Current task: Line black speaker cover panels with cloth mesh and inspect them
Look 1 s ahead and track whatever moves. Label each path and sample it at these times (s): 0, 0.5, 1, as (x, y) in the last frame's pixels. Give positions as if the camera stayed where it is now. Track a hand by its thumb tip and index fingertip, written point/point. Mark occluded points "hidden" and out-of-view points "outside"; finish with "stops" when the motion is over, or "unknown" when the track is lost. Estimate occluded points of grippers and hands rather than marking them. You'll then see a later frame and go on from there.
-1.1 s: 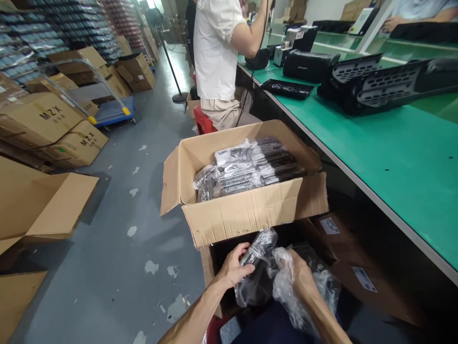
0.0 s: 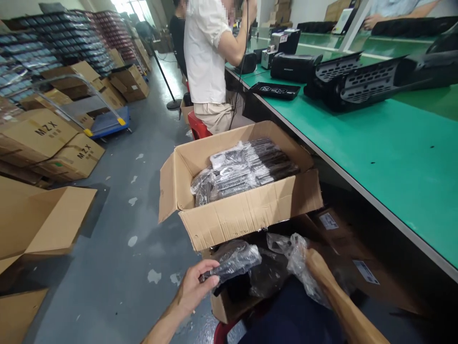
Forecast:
plastic-wrapped black speaker panel: (233, 263) (243, 253) (247, 263)
crumpled clear plastic bags: (301, 265) (291, 279) (280, 296)
left hand: (219, 278)/(218, 267) (232, 258)/(233, 258) (237, 259)/(236, 264)

